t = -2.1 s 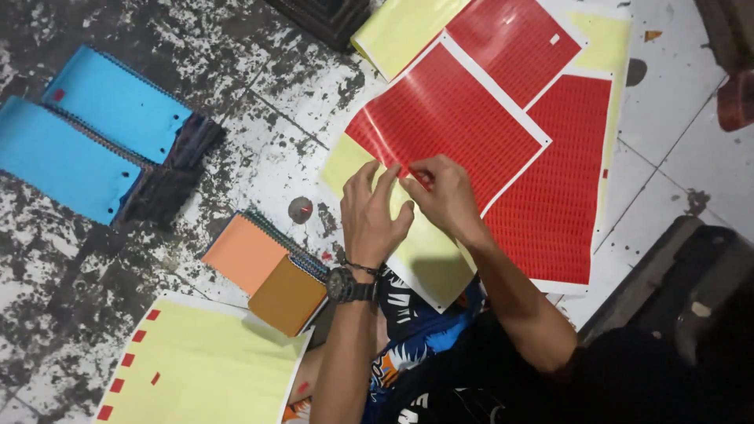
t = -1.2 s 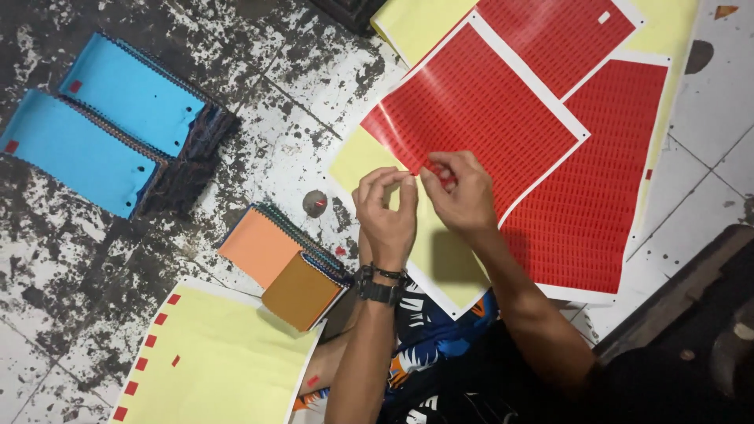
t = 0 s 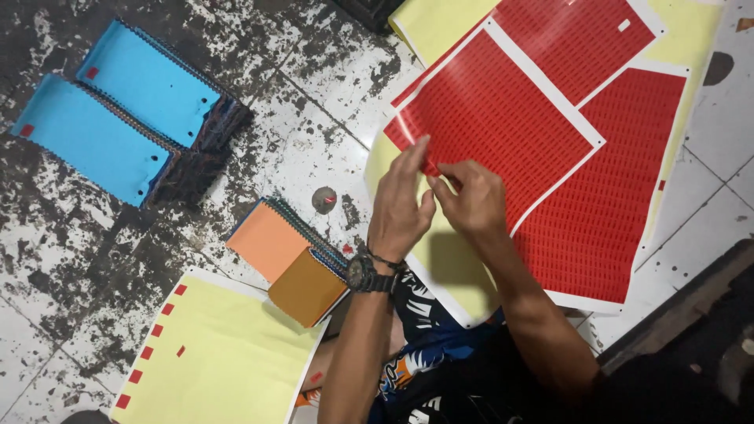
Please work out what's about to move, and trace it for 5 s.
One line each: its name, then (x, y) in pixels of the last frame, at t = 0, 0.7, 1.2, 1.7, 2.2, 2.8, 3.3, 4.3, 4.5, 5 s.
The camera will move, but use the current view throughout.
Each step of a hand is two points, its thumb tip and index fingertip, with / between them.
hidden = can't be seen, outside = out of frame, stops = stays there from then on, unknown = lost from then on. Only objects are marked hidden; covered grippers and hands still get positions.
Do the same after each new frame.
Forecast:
left hand: (427, 188)/(424, 141) (424, 174)/(372, 134) (429, 180)/(381, 124) (412, 189)/(343, 134) (398, 170)/(343, 128) (422, 156)/(365, 106) (427, 153)/(374, 108) (337, 160)/(307, 142) (300, 188)/(267, 175) (209, 268)/(194, 262)
right hand: (433, 183)/(440, 168) (434, 192)/(431, 169) (430, 173)/(432, 172) (446, 162)/(430, 163) (420, 167)/(433, 155) (427, 170)/(431, 163) (445, 161)/(443, 156) (364, 219)/(366, 201) (341, 236)/(344, 227) (274, 296)/(277, 292)

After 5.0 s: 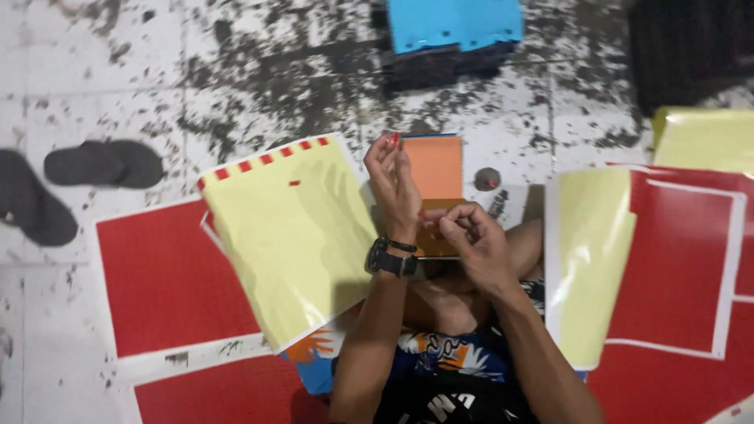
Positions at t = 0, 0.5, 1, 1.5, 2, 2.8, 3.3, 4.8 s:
left hand: (402, 153)/(385, 136) (352, 140)/(364, 132) (367, 139)/(394, 150) (401, 171)/(395, 166) (406, 168)/(399, 160) (380, 162)/(379, 139) (385, 168)/(386, 132) (379, 169)/(379, 138)
right hand: (441, 223)/(443, 223) (374, 200)/(395, 178) (406, 160)/(406, 159) (412, 157)/(410, 157) (414, 160)/(411, 158) (415, 153)/(408, 146) (411, 156)/(409, 152) (413, 160)/(411, 154)

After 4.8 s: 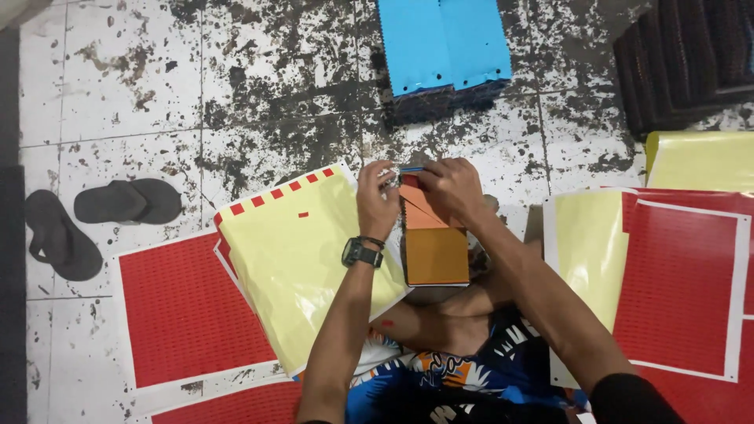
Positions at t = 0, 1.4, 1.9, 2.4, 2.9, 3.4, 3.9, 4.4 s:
left hand: (390, 191)/(390, 161) (382, 184)/(387, 162) (386, 188)/(390, 164) (396, 190)/(400, 164) (399, 190)/(400, 164) (397, 191)/(399, 161) (397, 193)/(401, 163) (406, 186)/(405, 183)

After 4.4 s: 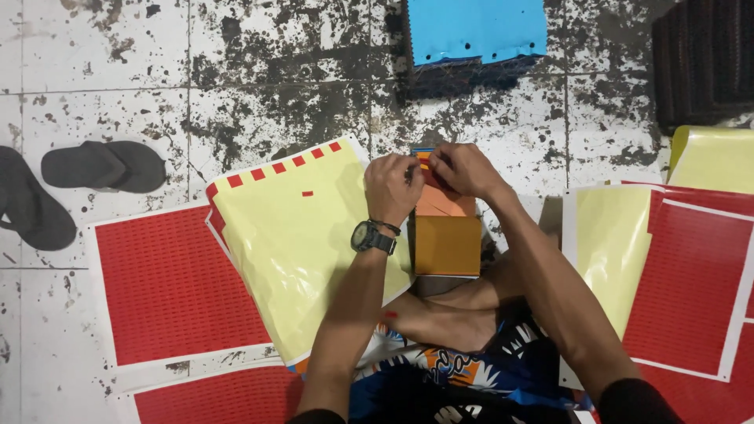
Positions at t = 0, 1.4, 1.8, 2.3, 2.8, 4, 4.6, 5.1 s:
left hand: (420, 169)/(417, 166) (403, 165)/(401, 137) (415, 165)/(414, 150) (418, 170)/(417, 168) (415, 170)/(416, 161) (403, 150)/(410, 141) (401, 150)/(411, 143) (408, 153)/(411, 147)
right hand: (435, 165)/(436, 167) (436, 175)/(436, 174) (434, 168)/(433, 169) (429, 163)/(430, 162) (426, 164)/(450, 157) (428, 204)/(429, 191) (415, 211)/(414, 203) (417, 206)/(418, 205)

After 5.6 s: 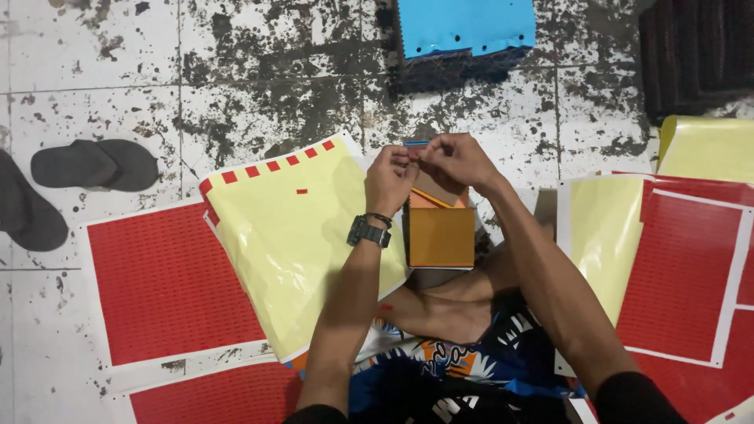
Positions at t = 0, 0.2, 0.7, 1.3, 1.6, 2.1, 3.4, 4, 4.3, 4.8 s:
left hand: (414, 169)/(407, 156) (415, 170)/(406, 160) (416, 166)/(413, 158) (402, 155)/(400, 152) (397, 155)/(396, 148) (391, 125)/(409, 124) (409, 167)/(412, 156) (403, 156)/(408, 143) (398, 155)/(406, 145) (401, 149)/(403, 153)
right hand: (424, 159)/(424, 158) (420, 160)/(424, 161) (421, 151)/(430, 152) (431, 151)/(436, 143) (432, 153)/(435, 151) (422, 187)/(416, 183) (417, 159)/(437, 155) (430, 150)/(433, 136) (432, 154)/(436, 155) (425, 209)/(425, 161)

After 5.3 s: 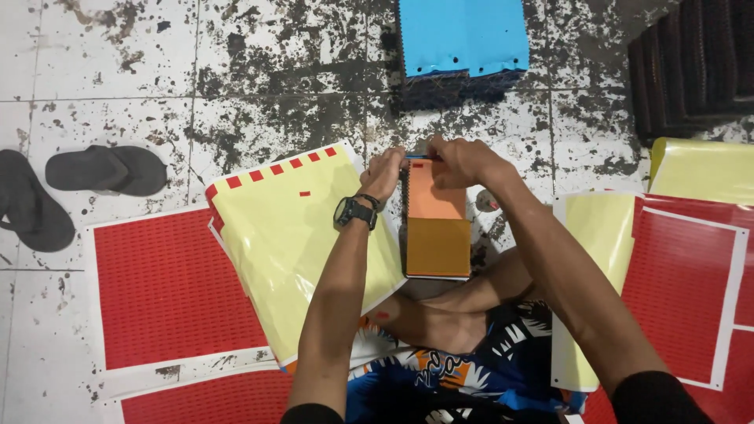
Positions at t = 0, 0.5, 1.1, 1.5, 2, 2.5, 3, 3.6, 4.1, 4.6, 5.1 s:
multicolored fabric swatch book: (437, 217) (430, 218) (426, 211) (422, 203) stops
left hand: (405, 153)/(407, 152) (416, 186)/(416, 174) (409, 182)/(410, 171) (526, 215)/(541, 203) (597, 277)/(615, 239) (586, 284)/(604, 245) (584, 283)/(609, 245) (607, 264)/(602, 241) (607, 258)/(623, 240) (583, 256)/(602, 214) (618, 260)/(607, 219)
right hand: (439, 185)/(438, 159) (442, 238)/(437, 235) (434, 273)/(428, 247) (611, 252)/(627, 235) (592, 283)/(603, 264) (595, 255)/(601, 253) (606, 255)/(612, 255) (588, 273)/(598, 254) (582, 258)/(598, 251) (574, 257)/(586, 251) (603, 254)/(600, 244)

